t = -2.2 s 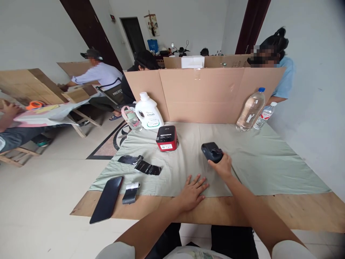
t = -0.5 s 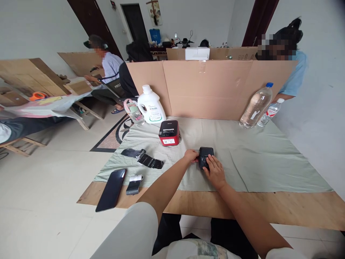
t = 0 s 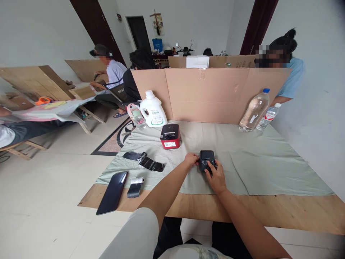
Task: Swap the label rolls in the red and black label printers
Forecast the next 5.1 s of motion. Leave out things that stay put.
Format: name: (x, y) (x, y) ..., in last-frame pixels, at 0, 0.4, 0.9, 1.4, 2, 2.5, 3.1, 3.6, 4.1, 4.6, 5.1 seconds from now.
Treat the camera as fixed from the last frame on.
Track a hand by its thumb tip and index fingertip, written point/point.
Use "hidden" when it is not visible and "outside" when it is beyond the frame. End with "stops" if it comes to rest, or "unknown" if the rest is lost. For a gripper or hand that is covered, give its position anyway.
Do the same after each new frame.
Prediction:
black label roll with crinkled strip: hidden hidden hidden hidden hidden hidden hidden (207, 155) (207, 156) (197, 180) (159, 184)
left hand: (199, 159)/(200, 158) (200, 159)/(201, 157) (201, 157)/(201, 157) (200, 158)/(201, 158) (206, 156)/(209, 148) (203, 143)/(202, 141) (194, 168)/(196, 163) (194, 167)/(195, 164) (199, 165)/(201, 161) (199, 171)/(196, 164) (156, 174)/(154, 170)
right hand: (207, 169)/(208, 161) (207, 169)/(208, 162) (207, 169)/(208, 162) (207, 169)/(208, 162) (208, 169)/(211, 158) (211, 155)/(209, 152) (207, 156)/(207, 154) (208, 156)/(207, 152) (209, 156)/(207, 152) (195, 175)/(194, 170) (197, 187)/(194, 184)

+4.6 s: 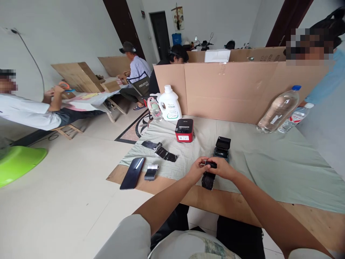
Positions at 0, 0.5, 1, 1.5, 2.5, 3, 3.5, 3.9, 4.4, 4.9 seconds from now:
black label roll with crinkled strip: (209, 173) (173, 172) (175, 168) stops
white-ended label roll with short dark strip: (151, 172) (151, 172) (152, 162) (214, 168) (224, 153) (223, 154) (222, 155) (222, 154) hidden hidden
left hand: (210, 166)/(208, 159) (169, 164)/(168, 160) (159, 163)/(156, 159) (220, 161)/(216, 162) (219, 152)/(222, 150) (220, 152)/(221, 151) (220, 152)/(222, 154) (214, 140)/(219, 134) (213, 152)/(221, 151) (214, 173)/(221, 153)
right hand: (207, 169)/(205, 164) (207, 181)/(204, 179) (207, 181)/(204, 180) (218, 167)/(212, 164) (223, 160)/(223, 165) (223, 160)/(223, 163) (225, 160)/(225, 160) (225, 164)/(221, 160) (225, 165)/(221, 159) (223, 169)/(224, 153)

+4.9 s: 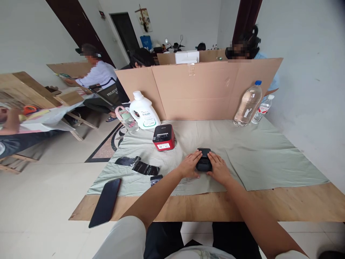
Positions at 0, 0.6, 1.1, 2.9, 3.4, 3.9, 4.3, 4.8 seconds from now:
black label printer: (204, 160) (204, 160) (207, 157) (246, 139) stops
red label printer: (164, 137) (164, 137) (164, 137) (185, 137) (205, 151) stops
left hand: (200, 178)/(204, 155) (202, 175)/(202, 154) (200, 159)/(199, 153) (176, 140)/(175, 135) (198, 152)/(195, 146) unknown
right hand: (208, 171)/(207, 154) (207, 172)/(209, 154) (201, 164)/(216, 153) (190, 147)/(193, 138) (212, 161)/(215, 152) (208, 151)/(209, 146) (207, 154)/(215, 144) (209, 156)/(212, 143)

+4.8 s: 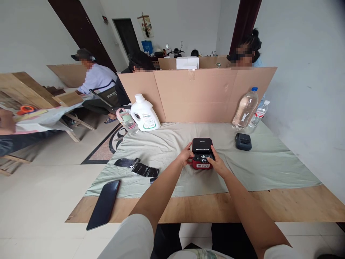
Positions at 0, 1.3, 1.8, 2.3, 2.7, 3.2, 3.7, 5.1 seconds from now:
black label roll with long strip: (145, 170) (145, 170) (145, 170) (145, 170) (145, 170) (142, 175) (197, 156) (203, 156)
black label roll with short flat strip: hidden (203, 149) (196, 145) (159, 150) (151, 162) stops
left hand: (195, 157)/(192, 143) (203, 153)/(204, 150) (190, 144)/(190, 138) (155, 151)/(153, 150) (146, 156)/(143, 154) (142, 173)/(138, 171) (197, 154)/(198, 149) (204, 151)/(202, 148)
right hand: (208, 157)/(211, 145) (215, 163)/(213, 155) (214, 163)/(213, 156) (213, 163)/(213, 156) (214, 163)/(213, 156) (214, 163)/(214, 156) (199, 166)/(202, 153) (208, 157)/(205, 155)

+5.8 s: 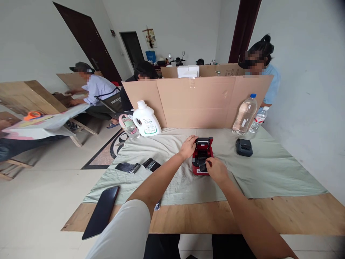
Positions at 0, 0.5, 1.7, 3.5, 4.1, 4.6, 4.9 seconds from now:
black label printer: (244, 147) (244, 147) (244, 147) (244, 147) (243, 146) (224, 147) (203, 160)
red label printer: (203, 156) (203, 158) (203, 159) (160, 140) stops
left hand: (194, 143)/(199, 137) (193, 156)/(200, 151) (195, 171)/(198, 156) (153, 140)/(153, 139) (191, 174)/(191, 167) (202, 197)/(205, 183) (198, 182)/(200, 175)
right hand: (208, 162)/(206, 161) (207, 162)/(205, 161) (211, 168)/(210, 157) unknown

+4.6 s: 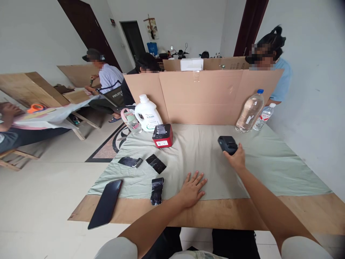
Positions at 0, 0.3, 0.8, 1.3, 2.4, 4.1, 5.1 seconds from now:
black label printer: (227, 145) (206, 157) (204, 160) (204, 160) (204, 160) (203, 160) (204, 157)
left hand: (204, 193)/(207, 180) (200, 178)/(202, 171) (199, 162)/(199, 156) (197, 158)/(197, 157) unknown
right hand: (224, 151)/(240, 144) (202, 164)/(216, 154) (200, 168)/(212, 159) (209, 161)/(209, 157) (207, 161)/(209, 152) (206, 160)/(208, 155) (207, 146)/(206, 144)

